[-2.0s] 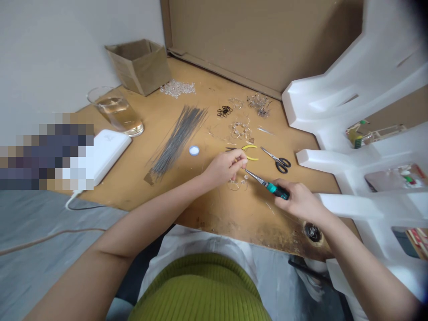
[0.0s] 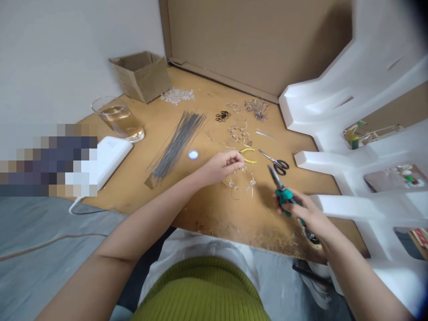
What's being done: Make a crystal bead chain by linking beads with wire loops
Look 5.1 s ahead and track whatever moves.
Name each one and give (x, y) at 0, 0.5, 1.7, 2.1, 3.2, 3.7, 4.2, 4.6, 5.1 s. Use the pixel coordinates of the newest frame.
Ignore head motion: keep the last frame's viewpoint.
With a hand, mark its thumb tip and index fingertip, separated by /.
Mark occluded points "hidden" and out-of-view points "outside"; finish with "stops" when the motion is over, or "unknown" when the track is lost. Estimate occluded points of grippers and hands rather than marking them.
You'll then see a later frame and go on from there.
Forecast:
teal-handled pliers: (284, 195) (263, 175) (278, 195) (277, 191) (277, 194) (292, 201) (285, 203) (282, 205) (286, 205)
crystal bead chain: (241, 185) (242, 193) (239, 190) (240, 193) (243, 198) (242, 215) (239, 217) (237, 217) (238, 209)
left hand: (245, 166)/(242, 168) (247, 177)/(246, 180) (247, 172)/(244, 174) (247, 173)/(245, 176) (248, 179)/(245, 183) (256, 193)/(252, 196) (254, 194)/(253, 198) (254, 197)/(252, 201) (255, 191)/(250, 188)
right hand: (280, 203)/(276, 198) (247, 181)/(253, 174) (283, 203)/(281, 198) (284, 197)/(282, 188) (293, 195)/(291, 197) (307, 211)/(305, 211) (297, 214)/(299, 213) stops

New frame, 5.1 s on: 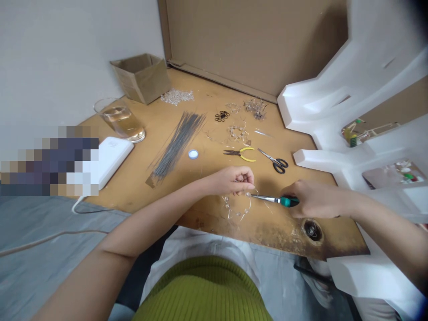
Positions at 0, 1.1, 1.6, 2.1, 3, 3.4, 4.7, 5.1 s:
teal-handled pliers: (285, 202) (278, 178) (263, 178) (266, 180) (276, 194) (276, 194) (285, 199) (290, 205)
crystal bead chain: (237, 206) (247, 188) (240, 193) (243, 193) (244, 199) (243, 200) (251, 183) (252, 184)
left hand: (254, 188)/(249, 186) (252, 177)/(251, 174) (253, 175)/(251, 177) (252, 173)/(249, 176) (252, 180)/(250, 183) (253, 184)/(251, 187) (252, 181)/(250, 180) (249, 182)/(248, 180)
right hand: (296, 209)/(298, 208) (263, 181)/(267, 175) (247, 180)/(253, 175) (254, 182)/(256, 179) (285, 194)/(286, 196) (284, 193)/(286, 194) (285, 203)/(284, 197) (291, 205)/(293, 201)

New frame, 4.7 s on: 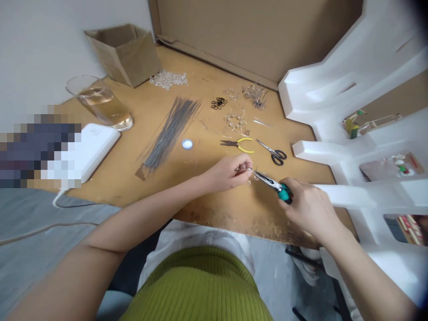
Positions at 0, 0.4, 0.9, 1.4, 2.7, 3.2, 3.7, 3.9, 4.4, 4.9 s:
teal-handled pliers: (283, 192) (288, 197) (286, 185) (271, 180) (270, 176) (276, 174) (277, 175) (276, 176) (282, 182) (287, 183)
crystal bead chain: (248, 176) (250, 176) (251, 177) (249, 179) (250, 187) (254, 188) (257, 187) (255, 188) (250, 185) (255, 185)
left hand: (250, 173)/(247, 172) (246, 174)/(245, 172) (244, 175)/(245, 173) (244, 176)/(252, 172) (254, 189)/(251, 178) (253, 186)/(257, 176) (257, 181)/(258, 171) (256, 181)/(258, 179) (250, 181)/(254, 177) (251, 184)/(251, 178)
right hand: (283, 195)/(282, 189) (289, 198)/(291, 194) (276, 191)/(276, 182) (260, 182)/(259, 174) (253, 180)/(258, 176) (259, 178)/(263, 174) (263, 177)/(264, 174) (261, 180)/(263, 175) (263, 184)/(269, 180) (269, 182)/(274, 180)

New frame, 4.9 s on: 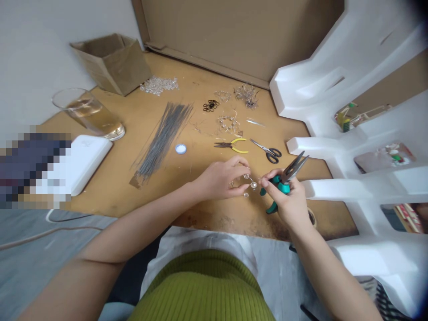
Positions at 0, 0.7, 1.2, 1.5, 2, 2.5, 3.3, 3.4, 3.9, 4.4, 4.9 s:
teal-handled pliers: (280, 182) (279, 183) (276, 174) (260, 154) (250, 168) (265, 141) (265, 133) (264, 134) (264, 134) (264, 135) (263, 138)
crystal bead chain: (249, 185) (251, 188) (246, 188) (236, 166) (237, 162) (260, 117) (262, 113) stops
left hand: (245, 185)/(246, 179) (241, 184)/(251, 179) (249, 171)/(245, 174) (241, 148)/(234, 153) (243, 136)/(236, 141) (270, 84)/(255, 95) (271, 82)/(259, 92) (271, 82)/(259, 93) (270, 81)/(259, 92) (265, 85)/(258, 93) (262, 95)/(261, 100)
right hand: (262, 181)/(268, 179) (260, 183)/(265, 181) (259, 171)/(262, 169) (249, 151)/(250, 148) (240, 167)/(239, 164) (263, 144)/(262, 146) (263, 135)/(263, 139) (263, 136)/(263, 140) (266, 135)/(265, 140) (267, 135)/(266, 141) (266, 139)/(264, 145)

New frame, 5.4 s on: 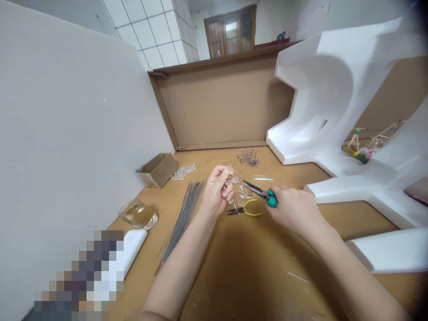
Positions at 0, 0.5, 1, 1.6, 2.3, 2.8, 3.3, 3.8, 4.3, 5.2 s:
teal-handled pliers: (270, 198) (277, 189) (286, 189) (288, 187) (273, 191) (273, 192) (274, 194) (280, 189) (273, 195) (281, 200)
crystal bead chain: (235, 190) (255, 204) (258, 202) (258, 205) (244, 210) (246, 216) (248, 208) (248, 186) (247, 194) (236, 189)
left hand: (230, 171)/(228, 175) (252, 185)/(250, 191) (253, 191)/(252, 188) (255, 190)/(253, 190) (245, 189)/(247, 193) (247, 191)/(249, 196) (249, 197)/(249, 195) (245, 185)/(246, 183) (245, 192)/(245, 189) (234, 190)/(236, 188)
right hand: (271, 200)/(273, 202) (259, 191)/(263, 192) (265, 188)/(269, 192) (268, 186)/(272, 189) (257, 191)/(264, 192) (256, 193)/(264, 194) (258, 192)/(263, 193) (264, 186)/(268, 188) (257, 194)/(261, 195) (278, 200)/(280, 192)

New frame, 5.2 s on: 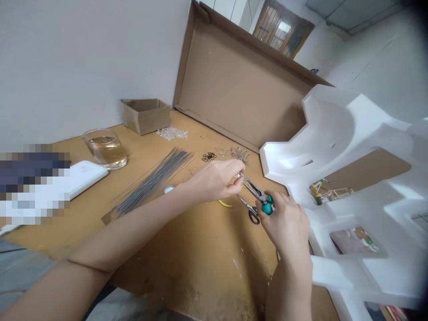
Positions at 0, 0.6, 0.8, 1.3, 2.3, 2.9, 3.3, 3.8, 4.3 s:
teal-handled pliers: (266, 203) (266, 203) (264, 203) (270, 198) (262, 195) (215, 224) (218, 227) stops
crystal bead chain: (239, 177) (240, 178) (240, 178) (241, 177) (243, 217) (197, 210) (193, 210) (195, 220) (201, 221)
small wire bead link: hidden hidden hidden hidden hidden hidden hidden (229, 184) (242, 189)
left hand: (238, 177)/(239, 176) (238, 178)/(239, 178) (238, 178)/(240, 178) (238, 169)/(238, 168) (242, 205)/(240, 201) (206, 194)/(203, 199) (206, 197)/(201, 202) (208, 208)/(202, 213) (205, 206)/(204, 208)
right hand: (263, 202)/(266, 197) (263, 202)/(265, 200) (263, 203)/(264, 202) (255, 196)/(256, 197) (251, 191)/(249, 196) (210, 227)/(215, 220) (231, 203)/(230, 199) (232, 188)/(231, 190) (246, 193)/(243, 192)

